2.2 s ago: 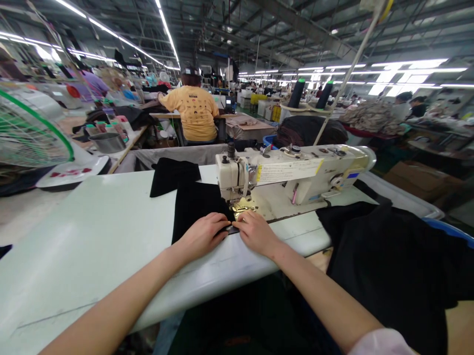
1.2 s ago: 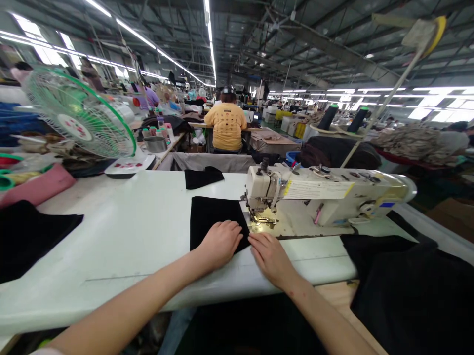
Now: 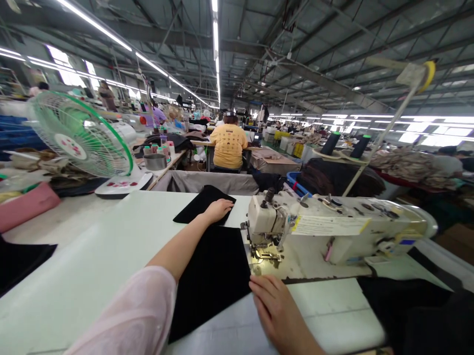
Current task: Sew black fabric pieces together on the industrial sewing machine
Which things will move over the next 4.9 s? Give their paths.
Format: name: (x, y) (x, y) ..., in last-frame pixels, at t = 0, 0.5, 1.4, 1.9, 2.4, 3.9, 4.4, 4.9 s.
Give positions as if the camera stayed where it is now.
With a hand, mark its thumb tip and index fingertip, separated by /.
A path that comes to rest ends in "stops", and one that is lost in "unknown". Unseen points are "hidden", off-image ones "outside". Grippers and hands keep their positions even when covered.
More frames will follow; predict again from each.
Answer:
black fabric piece: (204, 205) (206, 202) (195, 221) (195, 219) (217, 197) hidden hidden hidden
black fabric piece: (213, 274) (213, 273) (223, 296) (216, 308) hidden hidden hidden hidden
black fabric piece: hidden hidden hidden hidden outside outside (299, 237) outside
left hand: (234, 210)/(234, 206) (232, 220)/(234, 204) (220, 213)/(220, 204) (226, 253)/(232, 236) unknown
right hand: (260, 297)/(247, 285) (260, 296)/(246, 281) (206, 243)/(220, 227) (228, 296)/(218, 278) outside/(305, 332) outside unknown

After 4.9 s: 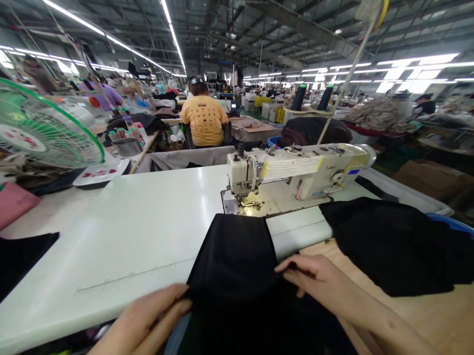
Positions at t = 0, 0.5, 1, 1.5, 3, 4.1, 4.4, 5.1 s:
black fabric piece: (236, 271) (235, 230) (234, 247) (234, 237) (246, 233) (240, 233) (245, 232) (206, 223)
right hand: (284, 272)/(279, 278) (265, 214)/(268, 222) (261, 232)/(261, 237) (258, 218)/(261, 219) (282, 209)/(285, 206) (282, 209)/(283, 207) (285, 207)/(287, 207) (261, 234)/(264, 229)

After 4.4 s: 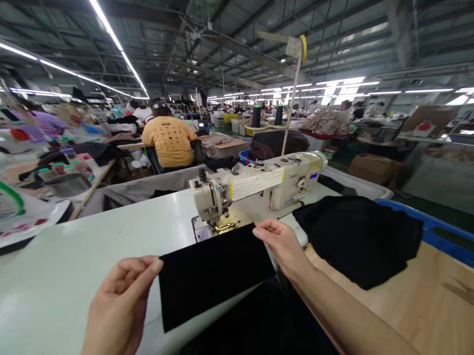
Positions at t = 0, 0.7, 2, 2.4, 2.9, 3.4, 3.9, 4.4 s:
black fabric piece: (215, 273) (160, 280) (193, 290) (193, 290) (193, 290) (189, 278) (184, 243) (178, 227)
left hand: (160, 261)/(142, 273) (139, 228)/(138, 227) (211, 232)/(208, 230) (210, 232)/(209, 229) (209, 231)/(208, 228) (225, 298)/(234, 291) (215, 263)/(221, 257) (209, 239)/(211, 231)
right hand: (254, 233)/(257, 231) (232, 272)/(236, 264) (241, 294)/(234, 300) (240, 293)/(233, 298) (240, 291)/(234, 297) (243, 295)/(229, 294) (226, 257)/(218, 257) (223, 245)/(216, 241)

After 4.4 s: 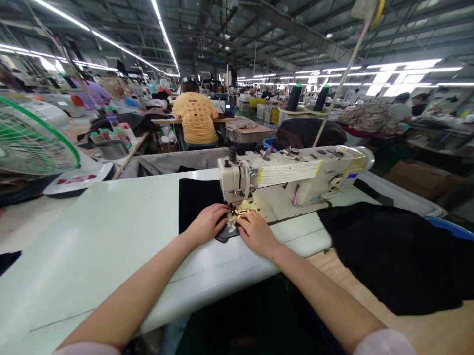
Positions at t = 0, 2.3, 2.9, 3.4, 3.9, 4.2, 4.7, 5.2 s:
black fabric piece: (393, 254) (418, 250) (262, 258) (204, 246) (209, 280) (211, 253) (219, 265) (223, 265)
left hand: (227, 218)/(230, 212) (246, 258)/(258, 236) (233, 212)/(225, 213) unknown
right hand: (240, 227)/(234, 222) (436, 219)/(429, 227) (310, 251)/(294, 236) (324, 255)/(307, 239) (255, 280)/(246, 282) (239, 233)/(243, 235) (252, 239)/(256, 230) (268, 236)/(268, 229)

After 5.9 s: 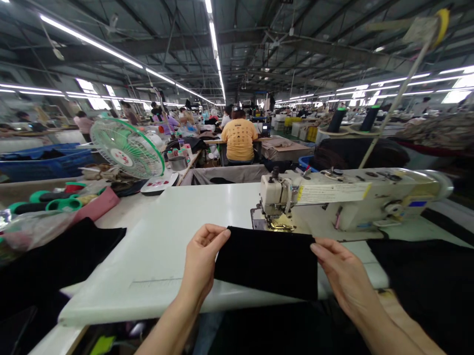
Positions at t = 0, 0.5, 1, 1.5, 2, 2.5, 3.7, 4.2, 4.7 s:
black fabric piece: (268, 262) (267, 259) (238, 260) (248, 283) (250, 260) (248, 256) (244, 207) (225, 200) (226, 195)
black fabric piece: hidden hidden hidden hidden hidden (460, 290) (460, 290) (460, 290) outside
left hand: (229, 232)/(223, 234) (231, 240)/(216, 238) (220, 208)/(208, 206) (263, 231)/(262, 230) (268, 220)/(265, 220) (273, 249)/(274, 240) (265, 228)/(268, 222) (252, 218)/(253, 208) (259, 231)/(261, 228)
right hand: (311, 245)/(311, 242) (312, 240)/(314, 242) (297, 288)/(299, 278) (296, 300)/(286, 302) (291, 286)/(282, 287) (294, 292)/(282, 285) (280, 239)/(273, 234) (433, 288)/(437, 288) outside

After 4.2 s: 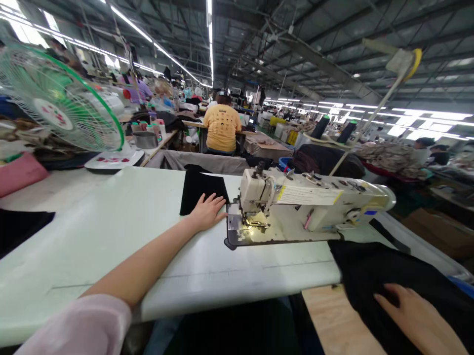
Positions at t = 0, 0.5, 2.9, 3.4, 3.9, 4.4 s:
black fabric piece: (407, 296) (448, 303) (222, 275) (220, 251) (233, 265) (251, 280)
left hand: (229, 215)/(231, 205) (235, 231)/(237, 227) unknown
right hand: (378, 289)/(379, 288) (427, 284)/(422, 292) (255, 275)/(264, 292) (241, 242)/(242, 244) (263, 244)/(265, 241) (293, 255)/(290, 250)

